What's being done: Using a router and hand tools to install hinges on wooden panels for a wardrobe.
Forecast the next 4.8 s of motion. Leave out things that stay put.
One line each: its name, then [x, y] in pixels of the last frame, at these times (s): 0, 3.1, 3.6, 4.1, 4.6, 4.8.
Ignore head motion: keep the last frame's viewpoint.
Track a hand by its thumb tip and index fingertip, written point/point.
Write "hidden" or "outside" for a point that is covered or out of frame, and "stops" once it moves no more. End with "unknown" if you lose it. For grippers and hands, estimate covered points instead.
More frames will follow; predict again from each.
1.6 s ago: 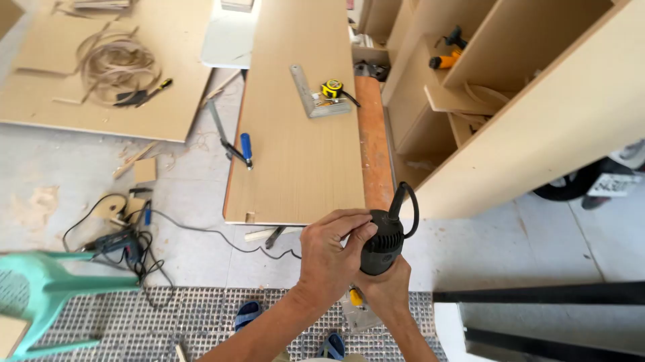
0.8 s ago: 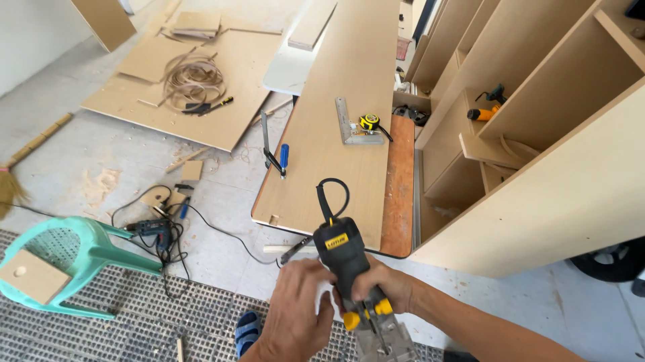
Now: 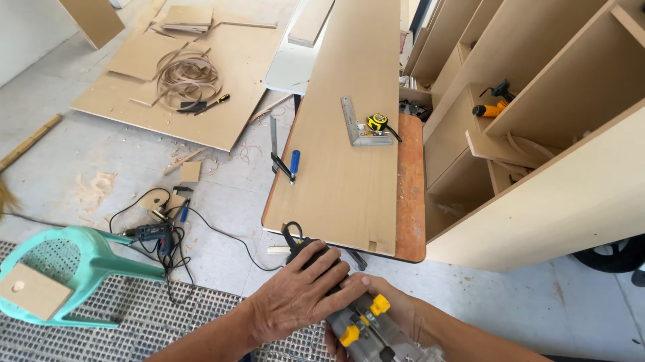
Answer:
black and yellow trim router: [348, 307] [355, 77] [349, 72] stops
small metal hinge plate: [375, 134] [375, 134] [385, 128] [364, 148] [390, 218] [388, 236]
left hand: [337, 296]/[366, 275] [340, 78]/[346, 63] [297, 81]/[301, 56] [317, 203]/[317, 184] [379, 220]/[383, 208] [373, 240]/[381, 230]
right hand: [351, 268]/[326, 318] [357, 136]/[367, 135] [393, 125]/[395, 125] [372, 146]/[376, 148] [398, 221]/[400, 217] [394, 241]/[396, 233]

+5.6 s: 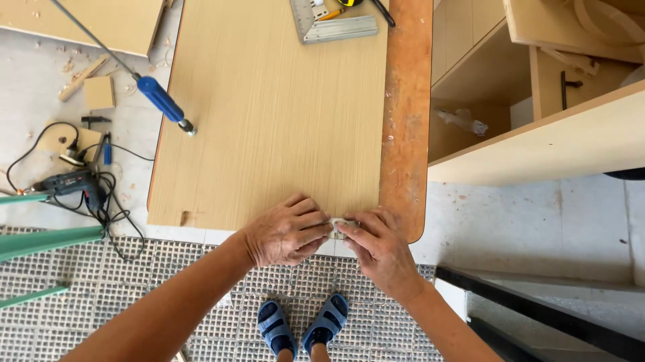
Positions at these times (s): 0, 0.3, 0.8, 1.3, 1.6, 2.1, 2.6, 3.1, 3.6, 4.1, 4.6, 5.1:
small metal hinge plate: [341, 228] [338, 231] [330, 235] [331, 231] [334, 231] [331, 243] [336, 247] [333, 256] [332, 251] stops
left hand: [319, 243]/[327, 233] [318, 241]/[322, 235] [318, 249]/[323, 240] [316, 243]/[320, 236] [319, 243]/[321, 237] [318, 251]/[321, 244] [320, 264]/[323, 262] [317, 274]/[321, 269] [317, 269]/[319, 267] stops
right hand: [345, 243]/[340, 225] [344, 247]/[337, 230] [344, 249]/[331, 234] [340, 242]/[328, 236] [343, 240]/[342, 223] [341, 255]/[336, 241] [349, 258]/[346, 247] [342, 272]/[333, 261] [342, 266]/[333, 253] stops

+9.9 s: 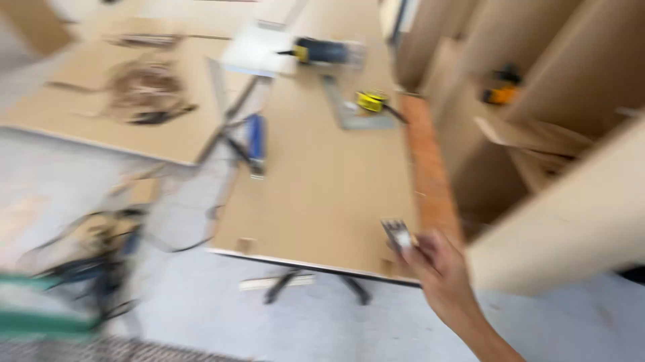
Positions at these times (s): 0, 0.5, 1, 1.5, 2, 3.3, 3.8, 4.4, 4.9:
small metal hinge plate: [397, 234] [264, 262] [272, 259] [260, 259] [259, 266] [228, 282] [284, 257] [338, 176] [350, 182]
left hand: [300, 319]/[280, 288] [238, 272]/[241, 251] [223, 276]/[227, 264] [217, 302]/[223, 292] [214, 314]/[220, 304] [216, 302]/[216, 289] unknown
right hand: [404, 247]/[405, 240] [251, 266]/[252, 257] [260, 279]/[254, 260] [260, 302]/[250, 285] [257, 304]/[254, 294] [243, 325]/[238, 317] [276, 268]/[271, 255] [338, 144]/[349, 144] [367, 103]/[356, 93]

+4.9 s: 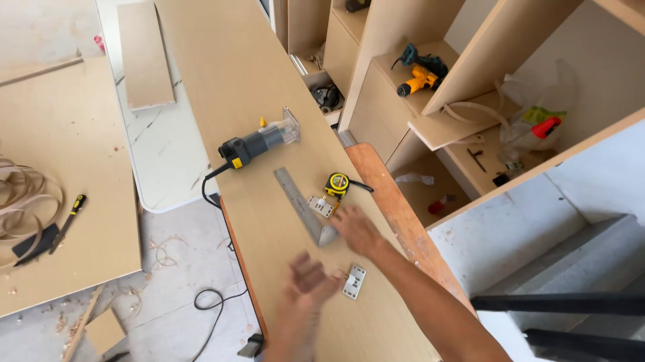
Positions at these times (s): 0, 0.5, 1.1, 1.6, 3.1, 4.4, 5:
steel try square: [307, 216] [329, 286] outside outside [405, 351] [403, 345] outside
short orange pencil: [338, 217] [338, 217] [410, 264] outside outside outside outside
left hand: [339, 276]/[307, 256] [375, 319]/[364, 309] outside outside outside outside outside
right hand: [348, 231]/[334, 224] [369, 238]/[353, 226] [426, 277]/[426, 274] outside outside outside outside

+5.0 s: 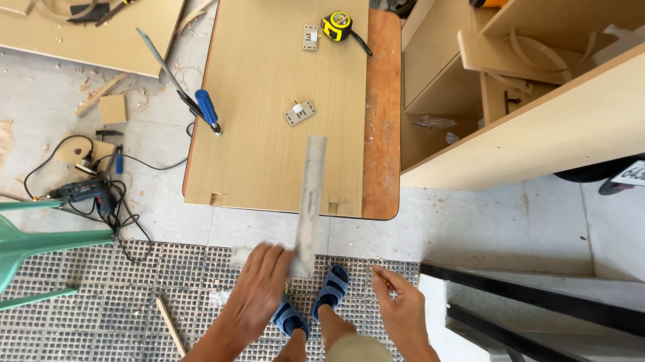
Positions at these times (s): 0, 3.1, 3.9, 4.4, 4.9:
black and yellow trim router: hidden [20, 328] [206, 180] [156, 174] [186, 196]
steel try square: [309, 216] [319, 85] stops
short orange pencil: [383, 280] [327, 91] stops
left hand: [276, 270]/[286, 248] [14, 303]/outside [156, 118]/[210, 166] [170, 105]/[228, 167] [153, 215]/[227, 235]
right hand: [373, 280]/[372, 266] outside/[33, 316] [194, 181]/[214, 219] [160, 156]/[207, 184] [202, 173]/[213, 201]

